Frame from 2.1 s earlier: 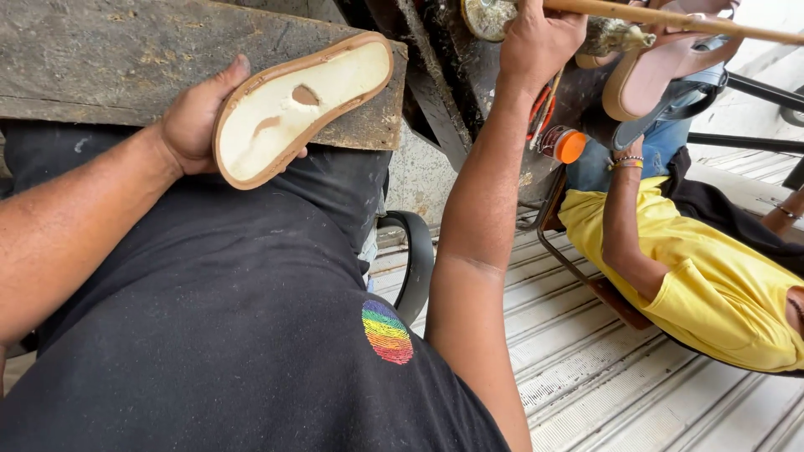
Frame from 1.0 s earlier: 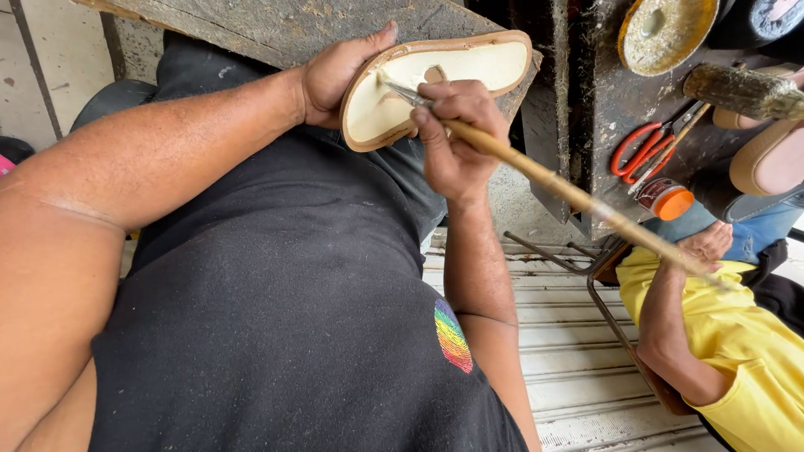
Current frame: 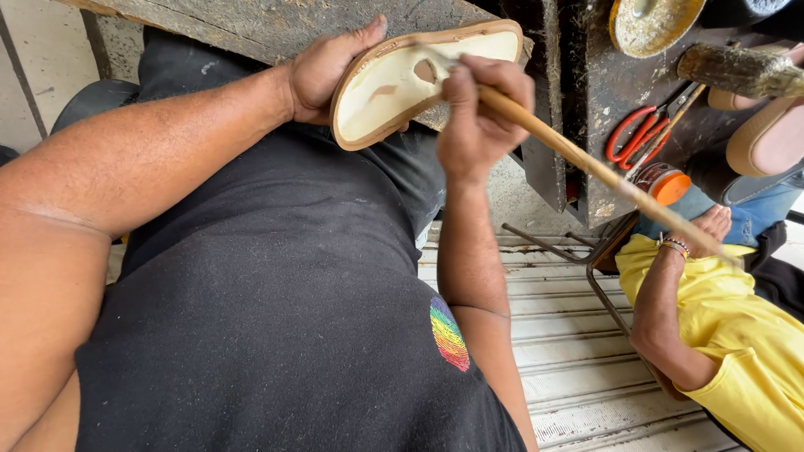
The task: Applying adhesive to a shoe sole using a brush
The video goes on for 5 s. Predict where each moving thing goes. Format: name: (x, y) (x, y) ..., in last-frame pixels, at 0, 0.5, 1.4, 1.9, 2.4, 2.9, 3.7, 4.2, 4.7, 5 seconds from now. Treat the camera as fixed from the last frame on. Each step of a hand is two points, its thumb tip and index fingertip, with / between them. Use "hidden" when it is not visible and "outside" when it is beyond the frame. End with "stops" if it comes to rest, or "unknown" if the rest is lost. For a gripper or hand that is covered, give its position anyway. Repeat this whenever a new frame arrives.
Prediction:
long wooden-handled brush: (588, 163) (559, 145) (748, 178) outside (608, 134) (553, 155) (553, 162) (560, 217) (547, 228) (538, 240)
left hand: (379, 16)/(424, 81) (384, 17)/(422, 76) (375, 23)/(423, 76) (376, 22)/(423, 76) (381, 15)/(432, 83) (384, 17)/(433, 77) (381, 18)/(429, 81) (390, 34)/(433, 76) stops
right hand: (463, 70)/(477, 76) (377, 132)/(394, 136) (662, 39)/(676, 47) (707, 4)/(710, 23) (482, 101)/(507, 102) (403, 106)/(423, 110) (398, 101)/(413, 110) (412, 159)/(416, 172) (388, 169)/(400, 180) (383, 174)/(397, 184)

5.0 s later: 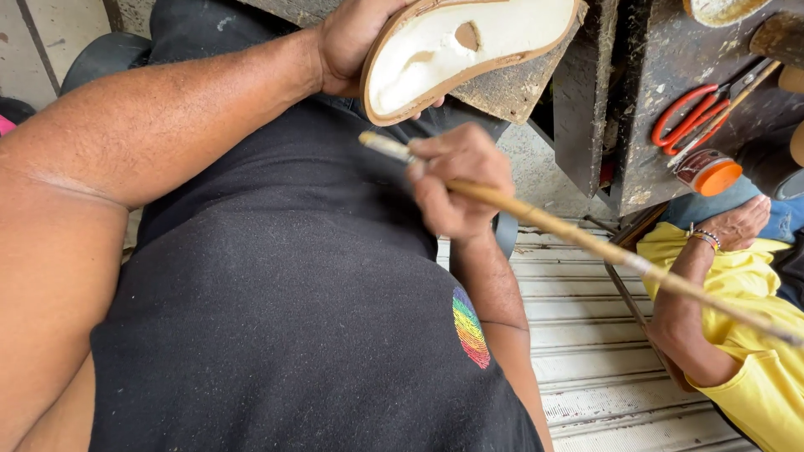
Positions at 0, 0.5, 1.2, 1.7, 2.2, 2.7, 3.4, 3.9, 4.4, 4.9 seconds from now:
tan and cream shoe sole: (465, 46) (460, 49) (462, 51) (463, 54) (462, 54) (454, 59) (450, 60) (458, 57) stops
long wooden-handled brush: (580, 237) (638, 161) (612, 128) (677, 158) (768, 147) outside outside (762, 79) (703, 156) (715, 131)
left hand: outside/(468, 52) outside/(468, 57) outside/(463, 60) outside/(468, 58) outside/(465, 59) outside/(458, 58) outside/(457, 53) outside/(462, 58) outside/(457, 65) outside/(454, 60)
right hand: (415, 156)/(429, 169) (478, 54)/(496, 66) (509, 40)/(520, 50) (573, 28)/(585, 39) (642, 26)/(651, 44) outside/(756, 33) outside (587, 31)/(608, 38) (573, 49)/(578, 63) (566, 34)/(570, 52)

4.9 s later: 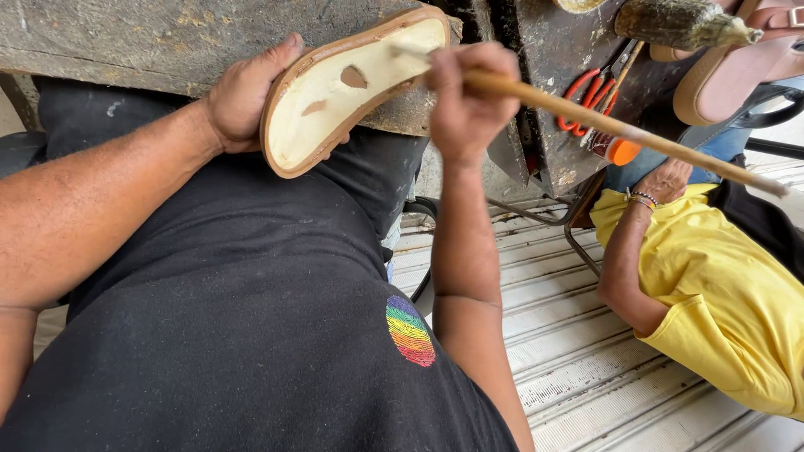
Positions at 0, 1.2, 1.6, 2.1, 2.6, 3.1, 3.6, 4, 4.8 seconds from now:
long wooden-handled brush: (590, 119) hidden (753, 73) (475, 173) (490, 242) (569, 170) (553, 162) (782, 51) (774, 43)
right hand: (442, 55)/(450, 70) outside outside (336, 145)/(353, 149) (349, 143)/(364, 149) (456, 76)/(463, 85) (408, 90)/(418, 98) outside/(621, 16) unknown

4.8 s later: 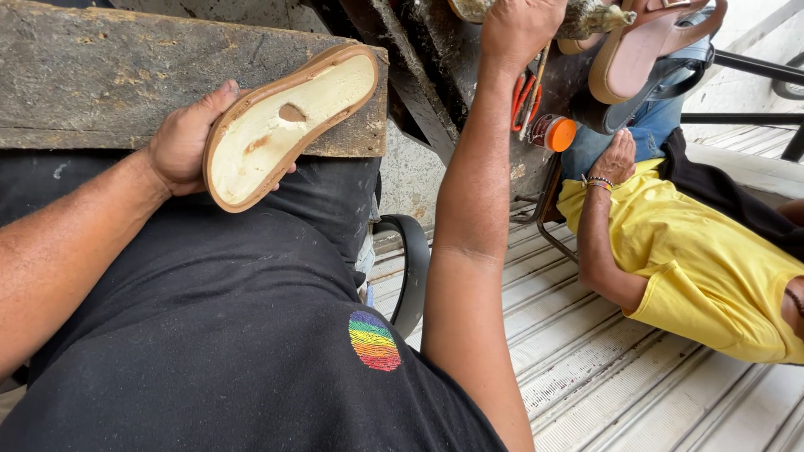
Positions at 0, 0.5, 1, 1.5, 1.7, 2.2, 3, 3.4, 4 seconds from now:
long wooden-handled brush: (647, 19) (641, 15) outside (498, 88) (427, 172) (437, 169) (466, 151) (391, 243) (421, 278)

